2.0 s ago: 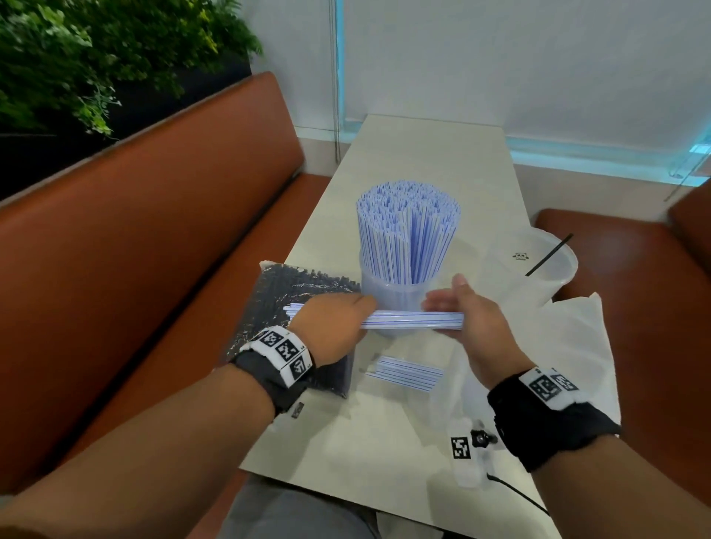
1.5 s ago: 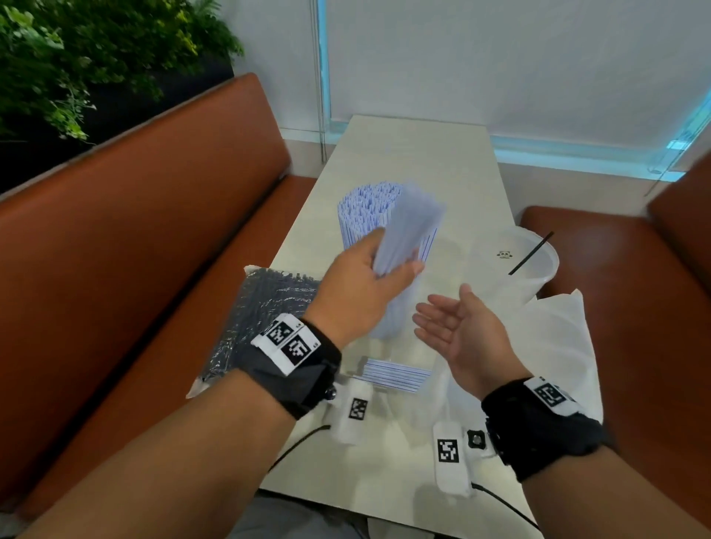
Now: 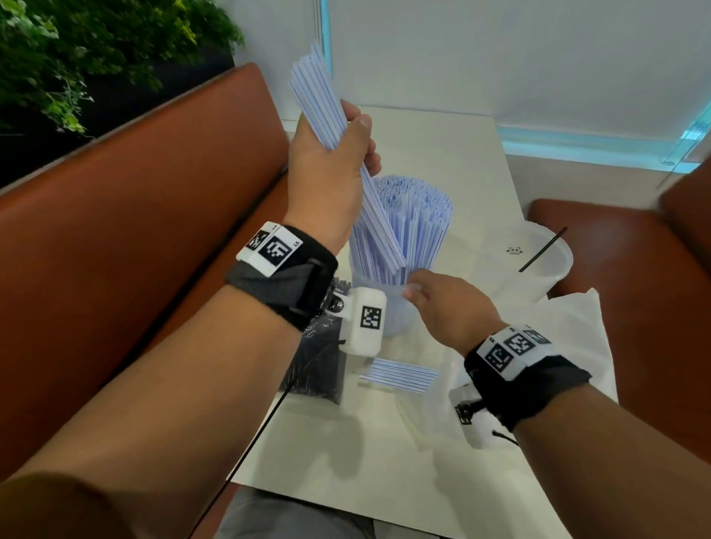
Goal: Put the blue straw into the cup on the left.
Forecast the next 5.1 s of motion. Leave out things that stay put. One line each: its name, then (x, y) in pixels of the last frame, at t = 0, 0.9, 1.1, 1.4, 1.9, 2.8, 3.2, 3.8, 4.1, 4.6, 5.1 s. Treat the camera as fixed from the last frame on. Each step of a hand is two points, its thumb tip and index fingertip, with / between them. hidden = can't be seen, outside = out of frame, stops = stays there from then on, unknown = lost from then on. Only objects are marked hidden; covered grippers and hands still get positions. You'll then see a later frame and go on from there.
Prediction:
bunch of blue striped straws: (400, 376) (400, 376) (400, 376) (400, 376) (400, 376) (378, 347) (368, 335) (389, 296) (400, 203) (389, 220) (361, 172)
left hand: (359, 129)/(353, 126) (433, 232)/(417, 188) (440, 204)/(414, 157) (442, 227)/(419, 168) (434, 253)/(426, 195) (422, 391)/(432, 370) (369, 339)/(364, 328) (422, 300)/(416, 293) (451, 181)/(432, 200) (422, 206)/(409, 215) (387, 128)/(378, 142)
right hand: (408, 285)/(411, 294) (408, 284)/(407, 292) (408, 285)/(409, 294) (406, 285)/(408, 292) (415, 288)/(414, 293) (466, 330)/(468, 335) (463, 333)/(472, 344) (492, 261)/(449, 284) (476, 269)/(428, 294) (432, 276)/(413, 318) (413, 288)/(412, 277)

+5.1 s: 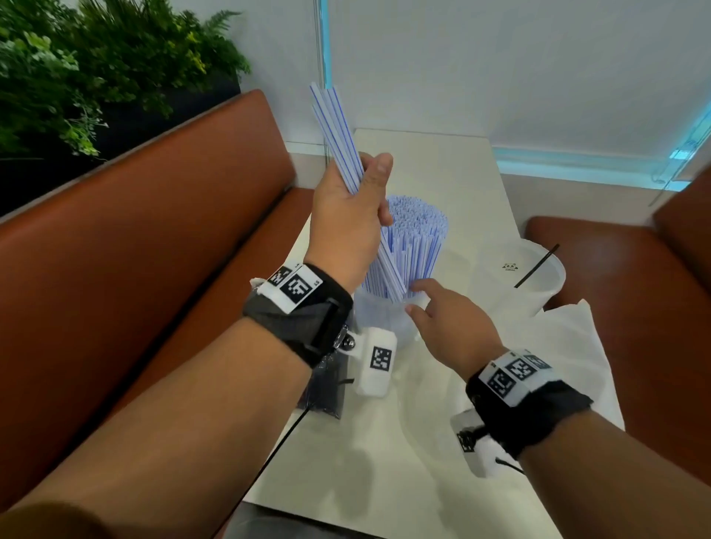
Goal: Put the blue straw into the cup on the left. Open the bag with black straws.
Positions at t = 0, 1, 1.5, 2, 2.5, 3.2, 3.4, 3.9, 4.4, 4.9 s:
translucent white plastic bag: (541, 356) (541, 356) (541, 356) (541, 356) (541, 356) (431, 378) (455, 363) (436, 365) (444, 322) (436, 331)
left hand: (384, 154)/(377, 167) (436, 243)/(425, 222) (421, 261)/(419, 213) (421, 226)/(424, 188) (449, 328)/(414, 346) (400, 275)/(403, 284) (420, 316)/(402, 294) (356, 277)/(357, 286) (366, 267)/(337, 251) (407, 338)/(406, 331)
right hand: (412, 303)/(411, 293) (407, 299)/(406, 305) (407, 300)/(405, 303) (419, 278)/(416, 260) (440, 356)/(442, 359) (476, 375)/(484, 386) (490, 359)/(498, 370) (479, 389)/(487, 394) (493, 314)/(487, 304) (492, 306)/(492, 298)

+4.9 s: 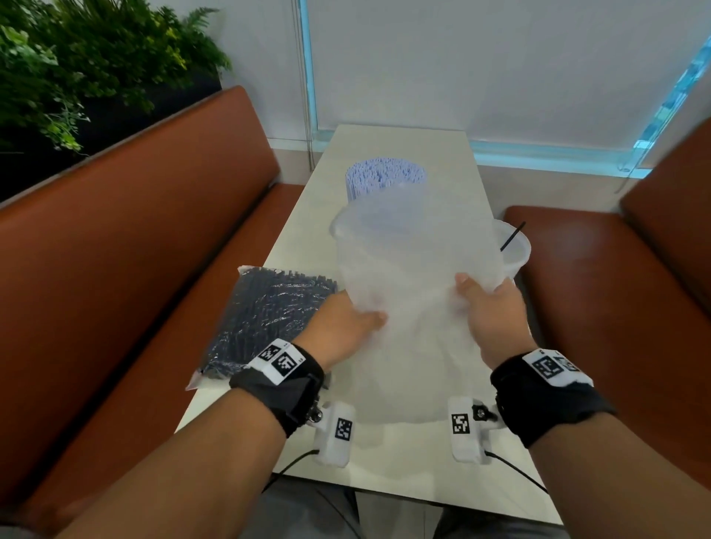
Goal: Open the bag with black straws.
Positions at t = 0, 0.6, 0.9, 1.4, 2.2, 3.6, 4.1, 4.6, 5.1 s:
translucent white plastic bag: (413, 302) (431, 320) (415, 333) (417, 344) (416, 335) (407, 387) (412, 447) stops
clear bag of black straws: (270, 322) (270, 322) (270, 322) (270, 322) (270, 322) (270, 322) (270, 322) (264, 321) (254, 282)
left hand: (386, 307)/(385, 302) (378, 345)/(379, 328) (364, 301)/(371, 310) (336, 295)/(350, 293) (378, 324)/(383, 313) (404, 426)/(391, 357) (397, 370)/(380, 336) (287, 316)/(247, 297) (265, 271)/(233, 256)
right hand: (462, 275)/(462, 268) (503, 274)/(500, 277) (470, 292)/(458, 283) (480, 312)/(472, 306) (476, 304)/(467, 289) (409, 427)/(432, 355) (396, 386)/(415, 343) (291, 325)/(310, 341) (299, 294)/(311, 277)

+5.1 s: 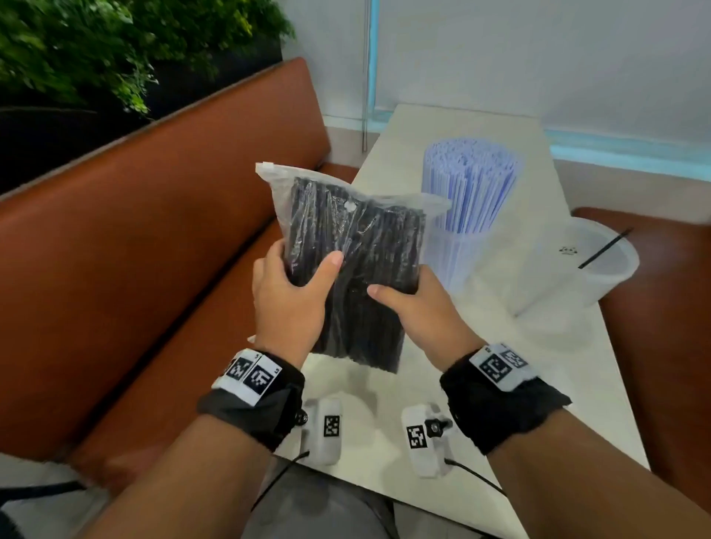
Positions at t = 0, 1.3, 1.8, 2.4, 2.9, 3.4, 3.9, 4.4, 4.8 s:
clear bag of black straws: (353, 272) (519, 367) (530, 383) (488, 389) (486, 384) (501, 387) (537, 414) (528, 415) (527, 412)
clear plastic cup with one black straw: (570, 270) (581, 274) (680, 335) stops
left hand: (337, 256)/(300, 235) (437, 306)/(422, 294) (410, 265)/(417, 273) (392, 247)/(414, 249) (364, 240)/(378, 239) (381, 232)/(388, 228) (452, 301)/(446, 301) (445, 290)/(460, 288) (445, 292)/(461, 282)
right hand: (368, 284)/(380, 267) (552, 303)/(541, 303) (629, 200)/(605, 188) (410, 239)/(401, 239) (518, 257)/(519, 269) (519, 269)/(513, 274) (544, 255)/(567, 263) (565, 276)/(552, 279) (516, 281)/(505, 295)

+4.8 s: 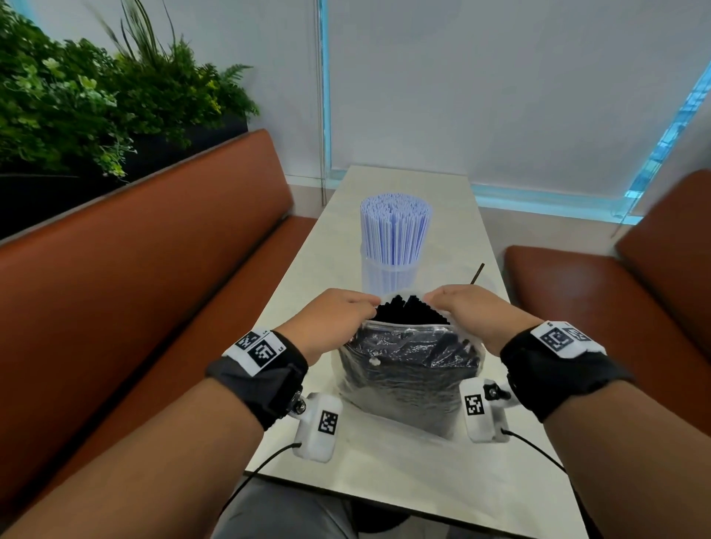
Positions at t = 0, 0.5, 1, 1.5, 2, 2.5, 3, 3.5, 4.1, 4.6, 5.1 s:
clear bag of black straws: (409, 365) (407, 368) (403, 362) (411, 362) (407, 363) (409, 368) (416, 375) (413, 379) (413, 365) stops
left hand: (372, 304)/(385, 297) (372, 284)/(363, 310) (378, 337)/(366, 304) (358, 322)/(374, 302) (373, 331)/(371, 315) (380, 344)/(385, 338) (395, 376)/(388, 371) (417, 371)/(384, 299) (408, 384)/(390, 308) (397, 378)/(395, 308) (392, 383)/(398, 337)
right hand: (424, 294)/(419, 305) (433, 307)/(425, 312) (427, 334)/(434, 318) (442, 332)/(472, 322) (460, 343)/(450, 323) (439, 356)/(449, 338) (449, 361)/(452, 363) (449, 319)/(459, 346) (436, 319)/(446, 330) (435, 296)/(421, 307) (448, 327)/(452, 324)

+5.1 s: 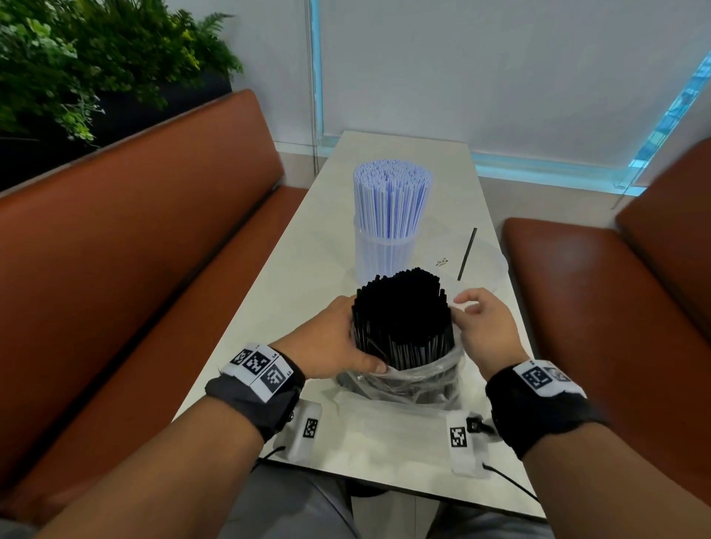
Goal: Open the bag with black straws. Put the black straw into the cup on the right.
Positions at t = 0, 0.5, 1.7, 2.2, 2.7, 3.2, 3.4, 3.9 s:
clear bag of black straws: (404, 342) (403, 340) (406, 383) (421, 384) (428, 387) (426, 390) (427, 389) (420, 385)
left hand: (386, 365)/(394, 316) (393, 362)/(383, 302) (370, 384)/(321, 407) (406, 390)/(394, 344) (408, 377)/(412, 353) (407, 351)/(412, 339) (395, 347)/(400, 335) (344, 324)/(350, 317)
right hand: (447, 304)/(451, 302) (449, 328)/(430, 325) (411, 333)/(410, 334) (424, 357)/(417, 333) (432, 354)/(420, 332) (427, 336)/(417, 333) (427, 332)/(418, 339) (434, 332)/(426, 345)

